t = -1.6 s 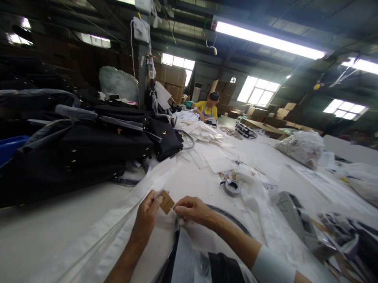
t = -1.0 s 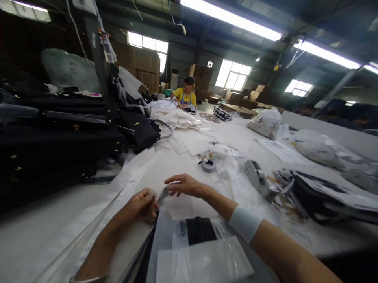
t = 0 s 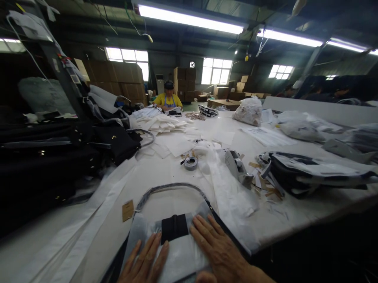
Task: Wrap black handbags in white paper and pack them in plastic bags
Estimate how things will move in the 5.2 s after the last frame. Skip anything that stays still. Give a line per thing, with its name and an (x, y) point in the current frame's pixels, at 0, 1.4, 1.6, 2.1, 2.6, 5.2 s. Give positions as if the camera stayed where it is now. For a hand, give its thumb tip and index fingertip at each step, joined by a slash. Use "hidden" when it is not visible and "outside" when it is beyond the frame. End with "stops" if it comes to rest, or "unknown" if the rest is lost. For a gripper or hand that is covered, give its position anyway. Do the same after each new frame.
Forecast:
coiled plastic-wrapped strap: (191, 164) (191, 164) (191, 164) (188, 164) (185, 167) (164, 191)
right hand: outside/(190, 228) (184, 240)/(173, 229) unknown

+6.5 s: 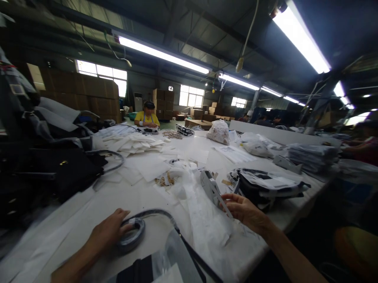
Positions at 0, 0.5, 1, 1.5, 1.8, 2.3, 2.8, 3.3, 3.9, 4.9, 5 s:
coiled plastic-wrapped strap: (131, 234) (123, 239) (110, 249) (110, 249) (110, 249) (110, 249) (110, 249) (110, 249) (110, 249) (127, 240) (127, 238)
brown and white paper strip: (226, 207) (136, 241) (121, 251) (113, 259) (119, 263) outside outside outside (112, 263) (137, 236) (139, 235)
brown and white paper strip: hidden hidden (107, 237) (159, 188) (159, 186) (159, 186) (159, 186) (159, 186) (159, 186) hidden hidden
brown and white paper strip: hidden hidden hidden hidden hidden hidden hidden (152, 233) (184, 203) stops
left hand: (130, 222)/(131, 214) (141, 240)/(146, 235) (122, 257)/(132, 246) (124, 247)/(126, 249) (129, 249)/(131, 255) (125, 270)/(137, 272) outside/(142, 267) (99, 255)/(118, 254) (116, 241)/(118, 233) (127, 227)/(127, 223) (124, 229)/(127, 223)
right hand: (225, 206)/(222, 199) (141, 260)/(141, 243) (124, 272)/(131, 250) (162, 197)/(161, 193) (125, 238)/(130, 234) (127, 246)/(128, 253) (131, 256)/(128, 256) (137, 255)/(140, 239) (130, 248)/(117, 237) (135, 238)/(133, 241) (133, 239)/(131, 241)

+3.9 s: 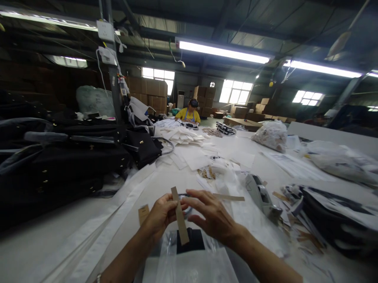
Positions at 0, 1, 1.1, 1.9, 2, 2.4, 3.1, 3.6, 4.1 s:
coiled plastic-wrapped strap: (184, 207) (181, 207) (182, 205) (179, 205) (177, 204) (178, 204) (178, 201) (177, 205) (176, 207)
brown and white paper strip: (180, 216) (190, 207) (191, 207) (182, 204) (180, 203) (180, 194) (181, 190) (183, 198) (182, 202)
left hand: (182, 202)/(181, 198) (180, 198)/(179, 195) (178, 198)/(180, 195) (177, 186)/(174, 194) (180, 185)/(175, 198) (182, 188)/(178, 193) (179, 191)/(180, 196) (183, 207)/(182, 205) (178, 211)/(178, 203)
right hand: (192, 212)/(184, 200) (188, 208)/(187, 209) (187, 208)/(186, 209) (182, 197)/(181, 200) (181, 197)/(178, 198) (180, 196)/(175, 193) (182, 201)/(184, 199) (183, 206)/(186, 202) (182, 206)/(181, 205)

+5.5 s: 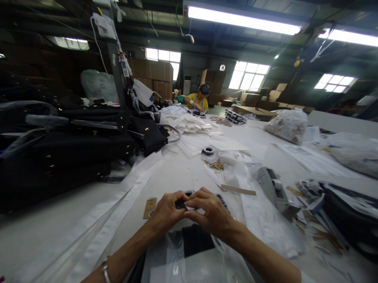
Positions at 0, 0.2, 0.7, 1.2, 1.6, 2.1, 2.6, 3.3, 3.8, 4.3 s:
brown and white paper strip: hidden hidden (191, 202) (188, 200) (188, 200) (188, 201) (187, 203) (181, 189) (184, 193) (183, 195)
left hand: (191, 210)/(191, 206) (193, 206)/(189, 205) (191, 208)/(189, 204) (189, 207)/(187, 201) (189, 211)/(188, 208) (187, 207)/(187, 203) (187, 201)/(190, 199) (179, 189)/(179, 191) (185, 195)/(185, 197) (183, 194)/(184, 200)
right hand: (187, 208)/(186, 210) (187, 207)/(185, 202) (188, 212)/(185, 199) (190, 202)/(186, 202) (188, 204)/(188, 200) (192, 197)/(182, 199) (185, 218)/(180, 193) (259, 191)/(256, 189) (185, 198)/(184, 186) (183, 199)/(182, 190)

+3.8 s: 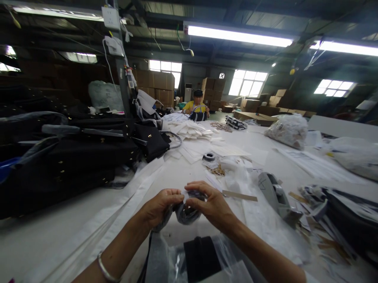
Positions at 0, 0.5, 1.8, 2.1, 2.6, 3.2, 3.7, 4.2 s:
coiled plastic-wrapped strap: (188, 208) (187, 211) (185, 214) (184, 211) (195, 212) (200, 209) (190, 207) (188, 206)
brown and white paper strip: (185, 197) (184, 199) (186, 203) (185, 203) (191, 201) (195, 198) (186, 198) (188, 197)
left hand: (186, 198)/(186, 201) (184, 198)/(185, 204) (189, 208)/(184, 206) (189, 214)/(186, 207) (189, 221)/(193, 212) (192, 223)/(197, 208) (190, 204)/(192, 201) (187, 203)/(193, 194)
right hand: (186, 202)/(185, 190) (184, 203)/(183, 194) (188, 209)/(189, 200) (187, 202)/(191, 203) (192, 194)/(192, 191) (202, 183)/(199, 184) (198, 209)/(189, 187) (193, 205)/(183, 192)

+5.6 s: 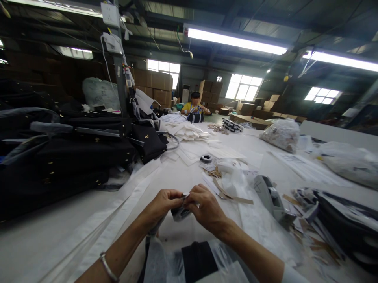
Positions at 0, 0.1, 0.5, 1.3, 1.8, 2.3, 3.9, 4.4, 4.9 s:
coiled plastic-wrapped strap: (182, 209) (182, 207) (186, 209) (184, 212) (188, 216) (187, 215) (186, 207) (187, 205) (190, 210)
brown and white paper strip: (185, 196) (188, 196) (191, 203) (188, 210) (189, 204) (187, 202) (185, 196) (185, 193) (188, 198)
left hand: (188, 201)/(189, 201) (189, 202)/(189, 201) (186, 210)/(184, 202) (185, 211)/(187, 201) (185, 205)/(186, 200) (184, 207)/(186, 203) (189, 200)/(182, 198) (187, 198)/(182, 196) (184, 202)/(185, 200)
right hand: (187, 203)/(188, 207) (187, 205)/(190, 201) (186, 203)/(185, 201) (191, 205)/(183, 209) (191, 204)/(184, 203) (188, 203)/(184, 202) (285, 202)/(287, 208) unknown

